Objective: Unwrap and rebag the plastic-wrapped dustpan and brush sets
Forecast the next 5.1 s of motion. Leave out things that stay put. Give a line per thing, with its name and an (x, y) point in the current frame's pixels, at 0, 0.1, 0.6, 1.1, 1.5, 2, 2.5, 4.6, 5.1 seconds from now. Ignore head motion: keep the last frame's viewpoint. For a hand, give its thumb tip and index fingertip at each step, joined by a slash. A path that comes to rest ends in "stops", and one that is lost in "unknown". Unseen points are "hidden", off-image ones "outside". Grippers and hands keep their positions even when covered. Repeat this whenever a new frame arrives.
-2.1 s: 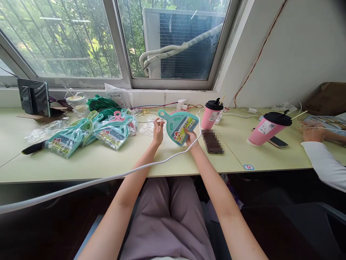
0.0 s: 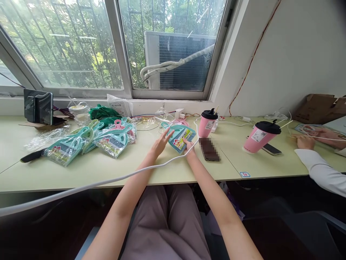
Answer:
teal dustpan and brush set: (180, 137) (181, 137) (181, 133) (179, 132) (182, 133) (175, 134) (184, 131) (160, 145) (174, 136)
clear plastic bag: (167, 124) (167, 123) (165, 117) (164, 118) (166, 118) (156, 125) (165, 121) hidden (145, 137)
left hand: (163, 141)/(174, 132) (165, 140)/(175, 131) (166, 134)/(164, 131) (170, 142)/(169, 131) (175, 142)/(168, 126) (171, 139)/(169, 127) (174, 150)/(173, 132) unknown
right hand: (182, 138)/(184, 137) (184, 137)/(185, 137) (185, 136)/(186, 134) (183, 135)/(183, 133) (186, 135)/(186, 134) (182, 135)/(182, 134) (188, 135)/(188, 133) (168, 144)/(167, 141) (177, 138)/(180, 136)

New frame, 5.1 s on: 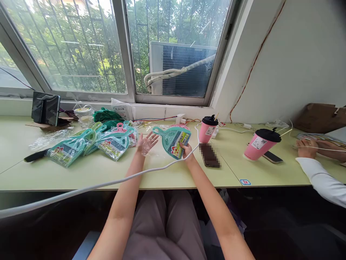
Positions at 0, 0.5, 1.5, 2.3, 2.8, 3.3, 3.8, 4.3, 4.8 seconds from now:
teal dustpan and brush set: (175, 141) (167, 143) (170, 146) (169, 148) (168, 150) (168, 153) stops
clear plastic bag: (146, 141) (146, 144) (152, 147) (156, 150) (157, 152) (157, 154) stops
left hand: (145, 130)/(155, 131) (147, 129)/(158, 128) (155, 138)/(160, 134) (151, 135)/(153, 135) (153, 136)/(152, 132) (172, 148)/(171, 149) (171, 157)/(168, 154) (172, 158)/(163, 157) (172, 158)/(170, 160)
right hand: (178, 143)/(180, 141) (175, 145)/(175, 141) (177, 143)/(182, 133) (173, 147)/(173, 144) (171, 157)/(172, 144) (170, 157)/(170, 145) (173, 151)/(177, 145) (173, 156)/(177, 143) (171, 158)/(176, 140)

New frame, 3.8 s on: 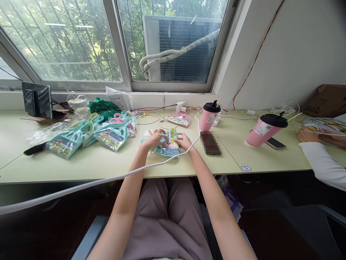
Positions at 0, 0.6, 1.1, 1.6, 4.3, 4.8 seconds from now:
teal dustpan and brush set: (167, 143) (167, 143) (166, 143) (167, 143) (161, 143) (167, 133)
clear plastic bag: (159, 144) (160, 143) (159, 143) (162, 142) (158, 143) (165, 131)
left hand: (170, 147)/(168, 143) (171, 147)/(162, 147) (172, 147)/(170, 149) (169, 143)/(169, 137) (150, 134)/(149, 138) (138, 118)/(151, 122)
right hand: (173, 141)/(176, 134) (173, 145)/(177, 132) (171, 147)/(175, 129) (170, 147)/(174, 129) (174, 141)/(177, 129) (181, 133)/(188, 130)

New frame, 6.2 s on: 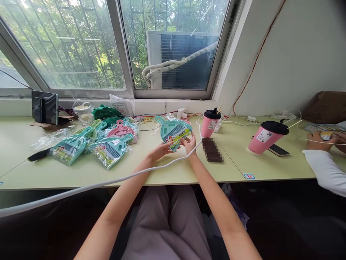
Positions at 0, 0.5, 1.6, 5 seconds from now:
teal dustpan and brush set: (174, 132) (182, 130) (166, 141) (167, 139)
clear plastic bag: (173, 131) (181, 129) (166, 142) (168, 140)
left hand: (172, 143)/(176, 140) (182, 149)/(181, 153) unknown
right hand: (180, 137)/(189, 129) (187, 135)/(202, 134) (175, 143)/(180, 136) (178, 142)/(190, 130)

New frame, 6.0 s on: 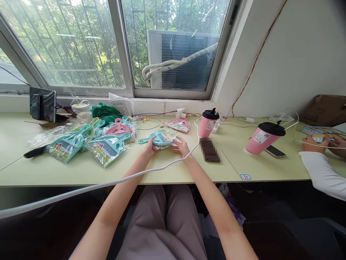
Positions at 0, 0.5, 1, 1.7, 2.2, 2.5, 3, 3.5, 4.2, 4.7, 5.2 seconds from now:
teal dustpan and brush set: (162, 139) (168, 139) (166, 154) (170, 155) (170, 153) (170, 155) (170, 155) (172, 153) (170, 161) (155, 131) (170, 133)
clear plastic bag: (163, 139) (168, 139) (167, 153) (170, 154) (170, 151) (170, 153) (169, 154) (172, 152) (169, 160) (154, 131) (170, 135)
right hand: (173, 139)/(176, 136) (183, 141)/(182, 137) (180, 143)/(179, 137) (178, 143)/(181, 142) (180, 143)/(177, 143) (183, 144)/(178, 145) (179, 145)/(180, 138) (184, 139)/(186, 137) (177, 140)/(177, 137) (177, 135)/(176, 132) (172, 123)/(171, 121)

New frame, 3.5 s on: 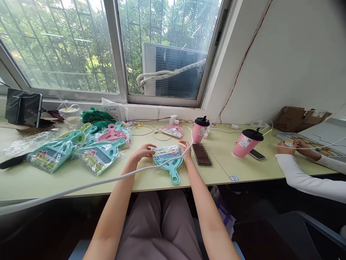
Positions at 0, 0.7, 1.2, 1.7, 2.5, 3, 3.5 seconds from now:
teal dustpan and brush set: (168, 158) (166, 166) (151, 136) (166, 139) (104, 139) (99, 157) (104, 144)
clear plastic bag: (168, 157) (165, 165) (150, 136) (166, 140) (104, 141) (99, 159) (104, 145)
left hand: (157, 152)/(157, 148) (160, 161)/(160, 157) (151, 142)/(147, 139) (147, 137)/(140, 132) (95, 138)/(92, 140) (102, 151)/(97, 149) (98, 142)/(90, 142)
right hand: (179, 144)/(180, 142) (172, 146)/(172, 143) (173, 140)/(171, 137) (168, 129)/(167, 127) (171, 145)/(169, 147) (167, 153)/(165, 154) (168, 153)/(165, 154)

